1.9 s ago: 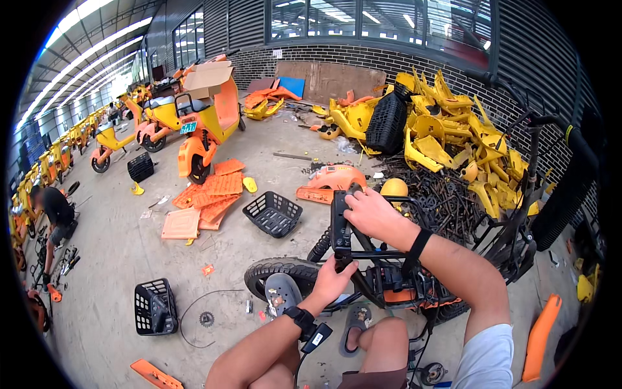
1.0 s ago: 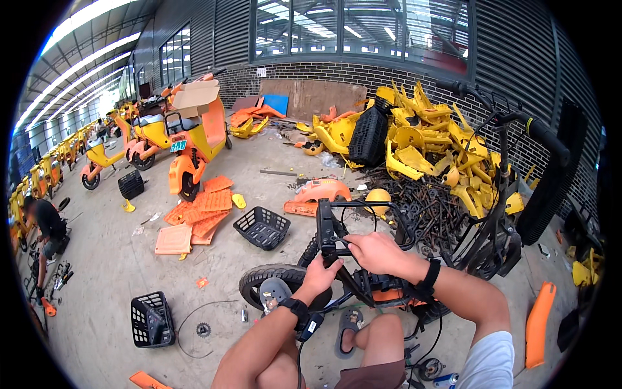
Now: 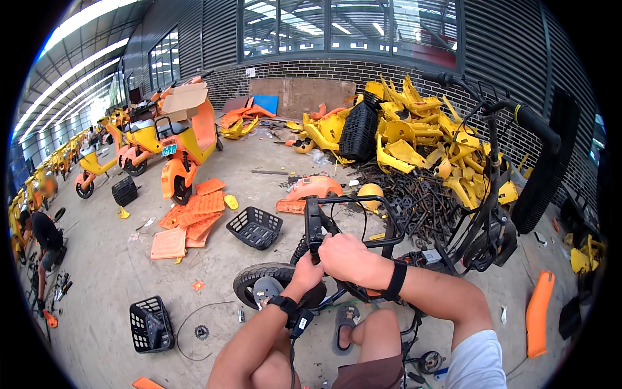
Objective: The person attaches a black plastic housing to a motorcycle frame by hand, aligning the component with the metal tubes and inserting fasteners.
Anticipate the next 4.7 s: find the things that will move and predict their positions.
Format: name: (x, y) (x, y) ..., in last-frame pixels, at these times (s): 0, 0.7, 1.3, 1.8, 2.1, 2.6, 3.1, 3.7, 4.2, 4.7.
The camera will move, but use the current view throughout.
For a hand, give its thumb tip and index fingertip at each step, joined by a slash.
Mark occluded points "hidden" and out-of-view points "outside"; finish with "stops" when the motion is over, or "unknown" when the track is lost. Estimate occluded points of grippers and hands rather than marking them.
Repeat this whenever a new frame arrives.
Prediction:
dark metal wrench: (327, 228) (328, 219) (325, 187) (326, 228) (325, 229) (337, 223) (324, 230) (341, 218) (344, 214) (320, 231)
right hand: (331, 260)/(332, 248) (341, 225)/(342, 225) (323, 202)/(322, 201) (318, 236)/(323, 230) (319, 239)/(321, 231) (331, 233)/(332, 223) (319, 237)/(326, 229) (333, 228)/(340, 220) (337, 223)/(346, 216) (316, 238)/(321, 230)

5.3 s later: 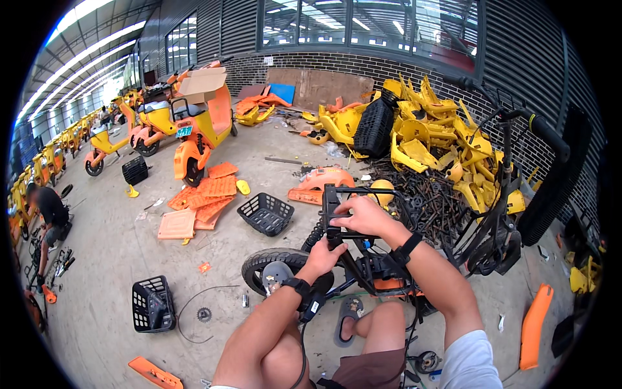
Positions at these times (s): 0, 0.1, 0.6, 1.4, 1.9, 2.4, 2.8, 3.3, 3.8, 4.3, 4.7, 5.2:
dark metal wrench: (339, 216) (340, 218) (342, 216) (341, 215) (337, 217) (340, 218) (339, 219) (340, 215) (342, 218) (341, 215) (344, 218) (351, 200)
right hand: (337, 224)/(338, 212) (339, 227)/(340, 215) (339, 224)/(335, 209) (337, 222)/(335, 209) (337, 222)/(335, 210) (339, 220)/(334, 206) (336, 222)/(338, 213) (342, 221)/(336, 210) (337, 222)/(333, 209) (333, 220)/(338, 213) (338, 222)/(337, 212) (354, 192)/(349, 201)

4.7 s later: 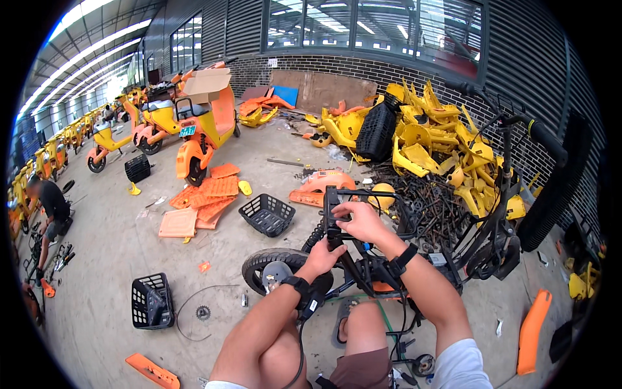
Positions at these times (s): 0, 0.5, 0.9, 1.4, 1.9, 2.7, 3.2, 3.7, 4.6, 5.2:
dark metal wrench: (342, 219) (349, 202) (362, 209) (363, 217) (363, 227) (339, 235) (317, 226) (304, 209) (349, 199) (347, 232)
left hand: (344, 247)/(337, 245) (345, 247)/(338, 244) (345, 247)/(338, 245) (344, 247)/(338, 245) (345, 246)/(339, 245) (340, 232)/(352, 247) (309, 231)/(305, 233) (300, 198)/(300, 197) (351, 201)/(355, 192) (347, 255)/(361, 249)
right hand: (337, 223)/(336, 213) (353, 193)/(348, 202) (366, 199)/(361, 206) (364, 218)/(359, 215) (366, 228)/(360, 225) (330, 255)/(339, 234) (323, 285)/(332, 264) (322, 288)/(322, 273) stops

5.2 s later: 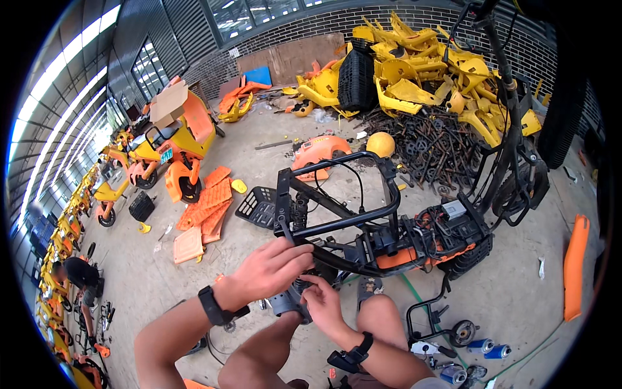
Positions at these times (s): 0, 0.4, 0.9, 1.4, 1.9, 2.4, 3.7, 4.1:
dark metal wrench: (289, 236) (253, 224) (281, 203) (314, 186) (284, 230) (252, 236) (318, 184) (289, 228)
left hand: (299, 264)/(310, 255) (230, 230)/(231, 224) (273, 180)/(275, 174) (323, 181)/(332, 168) (300, 262)/(306, 252) (240, 250)/(241, 246) (323, 183)/(329, 170) (324, 261)/(323, 250)
right hand: (303, 293)/(301, 279) (301, 295)/(295, 280) (311, 289)/(304, 282) (308, 291)/(301, 287) (305, 293)/(297, 290) stops

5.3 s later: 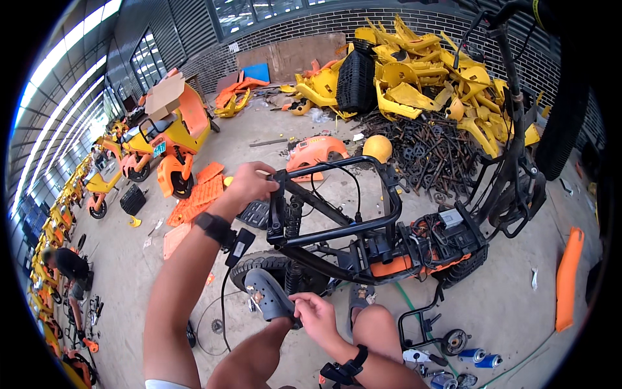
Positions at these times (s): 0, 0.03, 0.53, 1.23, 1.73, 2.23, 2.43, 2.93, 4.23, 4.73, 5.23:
dark metal wrench: (271, 202) (272, 202) (311, 193) (253, 247) (251, 211) (303, 197) (293, 208) (261, 242) hidden (250, 250) (246, 221)
left hand: (275, 185)/(273, 174) (279, 185)/(277, 174) (327, 197)/(331, 175) (247, 268)/(241, 262) (241, 202)/(241, 196) (317, 199)/(326, 186) (313, 226)/(351, 206) (254, 267)/(254, 254) (331, 243)/(343, 230) (242, 262)/(240, 251) (227, 211)/(229, 201)
right hand: (297, 301)/(290, 298) (297, 301)/(290, 298) (299, 302)/(291, 299) (293, 304)/(285, 302) (288, 305)/(280, 303) (293, 304)/(285, 302) (292, 304)/(285, 302) (286, 306)/(280, 304) (289, 307)/(282, 304) (284, 309)/(278, 307) (283, 310)/(276, 308)

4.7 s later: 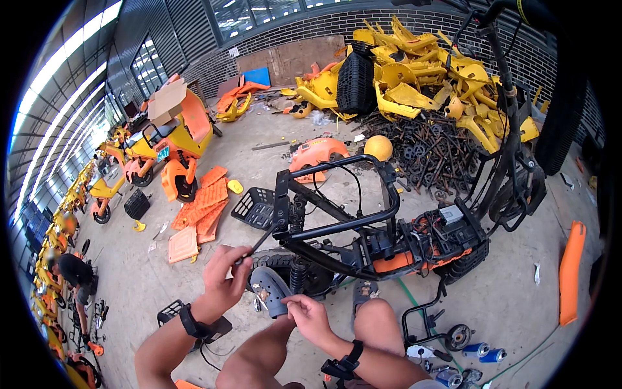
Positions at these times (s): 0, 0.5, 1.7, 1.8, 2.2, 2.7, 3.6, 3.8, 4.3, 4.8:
dark metal wrench: (257, 245) (252, 220) (285, 244) (275, 244) (252, 219) (287, 191) (260, 241) (246, 231) (274, 203) hidden
left hand: (249, 257)/(247, 246) (234, 210)/(235, 200) (292, 275)/(299, 264) (275, 267)/(276, 256) (231, 215)/(233, 208) (294, 181)/(299, 167) (246, 262)/(249, 251) (224, 237)/(227, 224) (268, 181)/(268, 173) (332, 215)/(343, 190)

